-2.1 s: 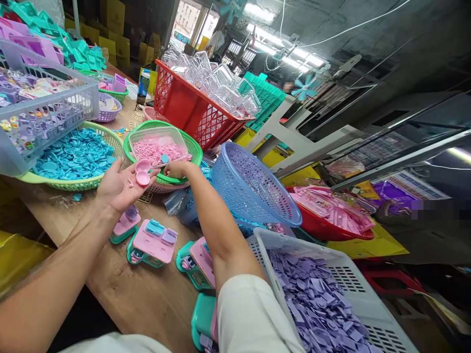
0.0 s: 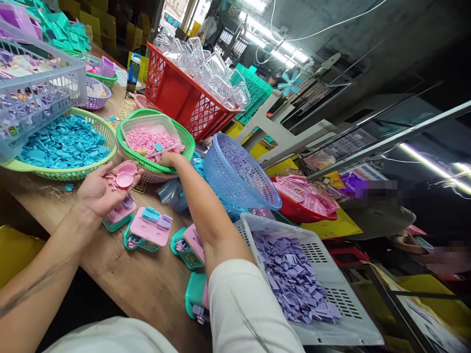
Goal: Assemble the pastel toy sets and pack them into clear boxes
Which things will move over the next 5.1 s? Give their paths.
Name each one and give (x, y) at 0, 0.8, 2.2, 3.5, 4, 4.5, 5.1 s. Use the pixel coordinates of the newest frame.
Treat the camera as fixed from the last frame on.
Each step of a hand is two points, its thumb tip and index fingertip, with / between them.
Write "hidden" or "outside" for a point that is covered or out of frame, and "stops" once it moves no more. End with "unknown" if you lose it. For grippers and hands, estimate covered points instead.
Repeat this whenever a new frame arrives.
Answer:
small pink toy dish: (124, 179) (120, 209) (173, 308) (167, 302) (182, 324) (201, 350) (189, 341)
small pink toy dish: hidden (183, 157) outside stops
small pink toy dish: (127, 170) (125, 197) (182, 268) stops
bunch of tiny pink pegs: (112, 182) hidden (171, 268) stops
left hand: (112, 166)/(131, 163) (126, 193)/(137, 192) (181, 327)/(171, 319) (172, 306)/(163, 295) unknown
right hand: (155, 166)/(154, 162) (181, 157)/(191, 154) (166, 310)/(161, 303) (183, 315)/(177, 308) unknown

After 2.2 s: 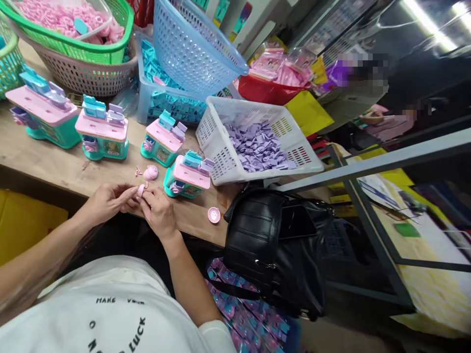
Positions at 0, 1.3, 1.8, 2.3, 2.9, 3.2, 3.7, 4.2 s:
small pink toy dish: (141, 191) (136, 189) (148, 194) (161, 200) (152, 196) (152, 194) (152, 198) (154, 200)
left hand: (145, 194)/(140, 197) (138, 188)/(133, 188) unknown
right hand: (138, 197)/(135, 196) (155, 198)/(150, 195) unknown

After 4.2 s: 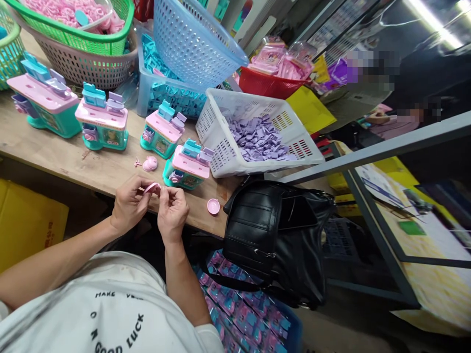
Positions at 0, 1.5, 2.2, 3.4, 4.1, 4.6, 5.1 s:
small pink toy dish: (152, 188) (183, 161) (183, 156) (185, 161) stops
small pink toy dish: (213, 206) hidden hidden hidden (132, 170) (131, 170) (136, 170)
left hand: (155, 189)/(156, 188) (184, 149)/(185, 149) (185, 158)/(182, 148) (112, 159)/(117, 162) (119, 163)/(119, 165) (116, 165)/(110, 167) (144, 171)/(137, 171)
right hand: (164, 188)/(160, 193) (187, 165)/(180, 163) (184, 164)/(181, 168) (121, 169)/(116, 158) (136, 173)/(130, 168) (141, 175)/(134, 171) (147, 186)/(144, 183)

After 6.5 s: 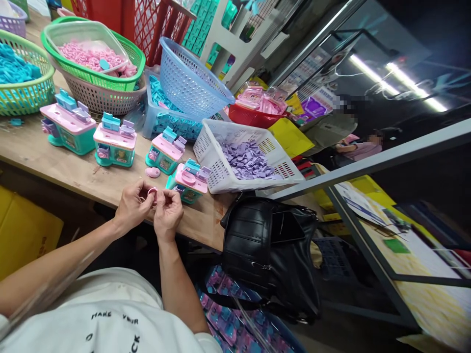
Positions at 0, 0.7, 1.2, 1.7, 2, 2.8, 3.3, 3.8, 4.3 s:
small pink toy dish: (152, 195) (159, 164) (163, 147) (161, 144) (161, 143) (164, 145) stops
small pink toy dish: (152, 172) (152, 172) (152, 172) (152, 172) (152, 172) (152, 172) (135, 174) (115, 182) (121, 185)
left hand: (158, 193)/(152, 195) (146, 185)/(145, 189) (155, 152)/(158, 144) (156, 160)/(159, 144) (154, 161)/(161, 147) (138, 179)/(142, 170) (133, 164)/(138, 173) (116, 174)/(115, 179) (127, 182)/(123, 183)
right hand: (160, 191)/(158, 195) (150, 184)/(148, 188) (165, 147)/(162, 148) (164, 145)/(163, 149) (168, 146)/(164, 151) (154, 156)/(152, 153) (134, 175)/(135, 165) (133, 214)/(132, 197) (173, 227)/(166, 220)

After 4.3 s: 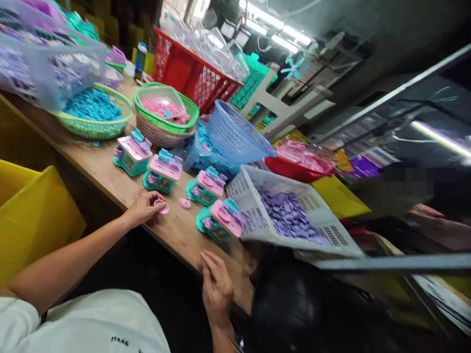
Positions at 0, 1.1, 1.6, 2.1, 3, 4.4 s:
small pink toy dish: (162, 207) (187, 224) (187, 226) (168, 202) (164, 169) (165, 172)
left hand: (171, 207)/(165, 206) (187, 224)/(188, 229) (185, 226)/(186, 227) (172, 204)/(169, 207) (153, 175)/(162, 165) (150, 179)/(163, 167)
right hand: (205, 264)/(198, 254) (193, 224)/(200, 224) (191, 226)/(193, 229) (166, 211)/(169, 202) (166, 171)/(163, 170) (165, 174)/(161, 173)

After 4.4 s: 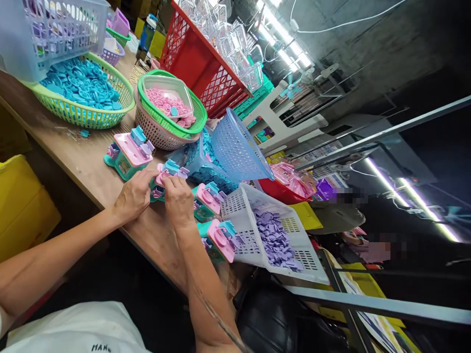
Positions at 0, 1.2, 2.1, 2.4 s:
left hand: (145, 186)/(161, 174) (183, 218)/(181, 219) (190, 221)/(175, 224) (184, 223)/(171, 222)
right hand: (163, 182)/(157, 179) (205, 249)/(197, 237) (183, 213)/(178, 209) (175, 217)/(169, 212)

